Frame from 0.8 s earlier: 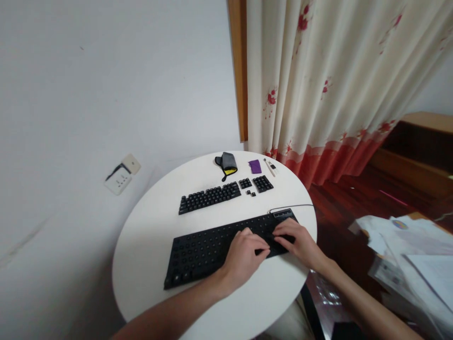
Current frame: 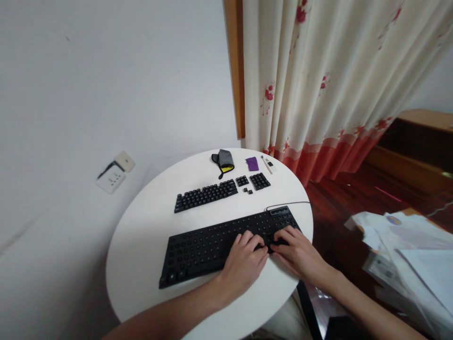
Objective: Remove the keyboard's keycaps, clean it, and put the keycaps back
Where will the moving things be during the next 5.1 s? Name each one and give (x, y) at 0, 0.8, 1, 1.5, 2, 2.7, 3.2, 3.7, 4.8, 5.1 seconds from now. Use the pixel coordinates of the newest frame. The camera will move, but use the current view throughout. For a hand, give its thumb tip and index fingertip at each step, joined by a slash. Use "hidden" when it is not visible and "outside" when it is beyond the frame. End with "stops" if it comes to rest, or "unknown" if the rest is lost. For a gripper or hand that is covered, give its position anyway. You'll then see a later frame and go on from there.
small black keycap: (245, 190) (245, 190) (245, 192) (269, 236) (270, 238) (271, 238) (271, 238) (271, 238) (271, 239) hidden
small black keycap: (250, 192) (249, 193) (250, 194) (277, 230) (276, 243) (276, 244) (276, 244) (276, 245) (276, 245) hidden
left hand: (268, 255)/(269, 254) (245, 191)/(248, 192) (244, 192)/(247, 192) (269, 239)/(271, 240) (270, 241)/(273, 244) (272, 240)/(274, 244) (270, 239)/(274, 243) (269, 240)/(275, 242) (271, 247)/(276, 244) (259, 197)/(260, 193)
right hand: (276, 255)/(270, 253) (251, 193)/(249, 195) (252, 194)/(250, 197) (280, 234)/(277, 233) (281, 246)/(275, 250) (284, 249)/(274, 250) (286, 252)/(275, 247) (287, 252)/(275, 247) (290, 250)/(276, 248) (280, 196)/(272, 192)

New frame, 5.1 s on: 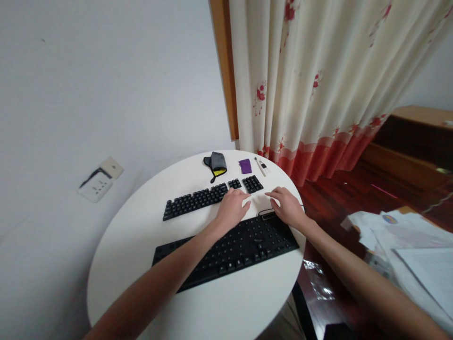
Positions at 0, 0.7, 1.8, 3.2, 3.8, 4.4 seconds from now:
black keyboard: (226, 250) (226, 250) (226, 250) (226, 250) (216, 256) (216, 255)
wide black keycap: (253, 191) (254, 197) (283, 248) (279, 250) stops
small black keycap: (258, 189) (260, 196) (288, 244) (287, 208) hidden hidden
left hand: (250, 203)/(252, 198) (252, 197)/(252, 199) (281, 249)/(280, 254) (173, 240)/(180, 239) (150, 260)/(156, 258) (149, 270)/(156, 265)
right hand: (272, 201)/(264, 196) (260, 198)/(259, 199) (292, 246)/(286, 249) (289, 211)/(288, 207) (295, 243)/(294, 236) (310, 258)/(295, 239)

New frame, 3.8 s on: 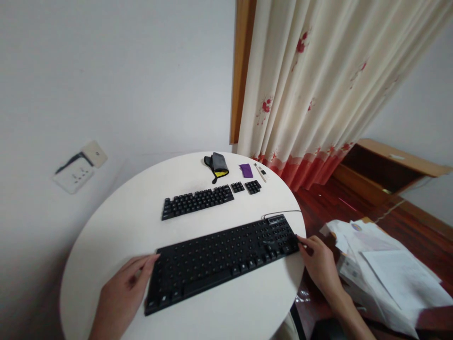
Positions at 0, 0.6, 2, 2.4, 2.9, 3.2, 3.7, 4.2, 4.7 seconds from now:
black keyboard: (228, 256) (227, 256) (238, 246) stops
wide black Shift keycap: (167, 216) (167, 216) (168, 222) (166, 227) (159, 284) (163, 285) stops
small black keycap: hidden (173, 215) (176, 219) (176, 232) (187, 257) (184, 269) (181, 278) (179, 282) (176, 281)
left hand: (153, 262)/(156, 260) (151, 273)/(156, 269) (165, 227)/(170, 222) (163, 229)/(167, 228) (156, 284)/(163, 281) (165, 285)/(171, 283) (163, 293)/(175, 283) (163, 295)/(172, 287) (178, 220)/(181, 216)
right hand: (301, 243)/(297, 238) (311, 257)/(296, 241) (180, 221)/(181, 224) (179, 230)/(178, 234) (191, 258)/(188, 260) (188, 270)/(184, 272) (184, 281)/(179, 289) (181, 287)/(183, 292) (195, 230)/(193, 219)

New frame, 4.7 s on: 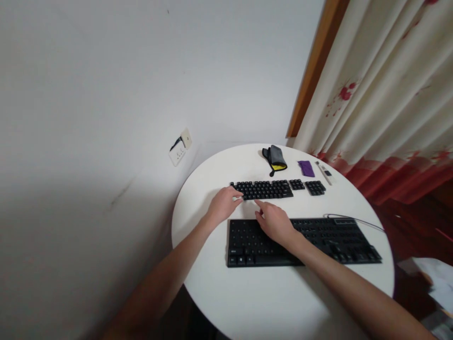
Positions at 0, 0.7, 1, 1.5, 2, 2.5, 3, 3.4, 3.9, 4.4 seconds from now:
small black keycap: (246, 197) (244, 202) (244, 207) (255, 250) (255, 250) hidden hidden hidden hidden hidden
small black keycap: (250, 197) (250, 209) (253, 212) (261, 250) (261, 251) hidden hidden hidden hidden hidden
small black keycap: hidden hidden hidden hidden hidden (257, 197) (257, 197) (255, 200) (253, 206) (271, 241)
small black keycap: hidden hidden hidden hidden hidden (260, 198) (260, 198) (259, 198) (258, 199) (279, 236)
left hand: (242, 200)/(245, 197) (243, 203)/(246, 205) (244, 207)/(246, 209) (256, 251)/(258, 254) (254, 256)/(260, 253) (253, 219)/(258, 219) (252, 199)/(254, 196) (252, 203)/(254, 203) (250, 205)/(252, 207) (267, 240)/(269, 243)
right hand: (258, 213)/(255, 203) (251, 210)/(252, 212) (254, 213)/(252, 213) (262, 252)/(259, 253) (261, 256)/(260, 259) (268, 243)/(260, 239) (262, 206)/(259, 195) (262, 205)/(259, 202) (259, 200)/(258, 201) (279, 239)/(274, 235)

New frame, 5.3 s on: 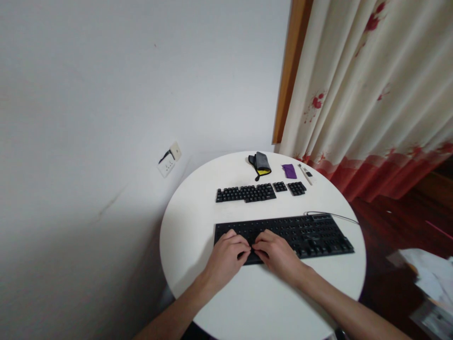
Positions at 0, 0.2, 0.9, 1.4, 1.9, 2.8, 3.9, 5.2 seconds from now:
small black keycap: hidden (248, 201) (248, 201) (247, 202) (247, 202) (260, 237) (263, 248) hidden
small black keycap: hidden (251, 201) (251, 201) (250, 203) (254, 211) (269, 241) (268, 247) hidden
small black keycap: hidden hidden hidden hidden hidden hidden (257, 198) (256, 208)
small black keycap: hidden hidden hidden hidden hidden hidden (262, 198) (267, 207)
left hand: (250, 249)/(252, 254) (251, 254)/(253, 254) (245, 203)/(248, 200) (245, 206)/(249, 204) (247, 205)/(251, 201) (260, 237)/(262, 239) (262, 252)/(264, 255) (255, 208)/(256, 210)
right hand: (256, 250)/(252, 254) (255, 254)/(251, 253) (255, 211)/(253, 203) (254, 209)/(251, 206) (258, 212)/(254, 215) (271, 244)/(267, 246) (268, 253)/(268, 257) (270, 206)/(266, 207)

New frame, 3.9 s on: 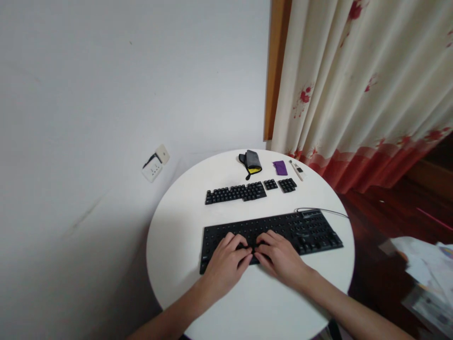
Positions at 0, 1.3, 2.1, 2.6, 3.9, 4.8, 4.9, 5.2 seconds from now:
small black keycap: (246, 199) (245, 209) (258, 234) (260, 238) (261, 243) hidden hidden hidden
small black keycap: (250, 198) (256, 207) (268, 216) (280, 225) (268, 245) hidden hidden hidden
left hand: (251, 255)/(254, 257) (245, 209)/(247, 211) (257, 235)/(260, 236) (259, 240)/(262, 240) (260, 242)/(263, 248) (251, 216)/(254, 213) (251, 210)/(254, 207) (255, 200)/(256, 198)
right hand: (257, 255)/(258, 259) (261, 206)/(257, 207) (267, 219)/(264, 215) (275, 231)/(276, 226) (271, 248)/(267, 253) (276, 218)/(270, 213) (273, 210)/(268, 204) (264, 199)/(260, 195)

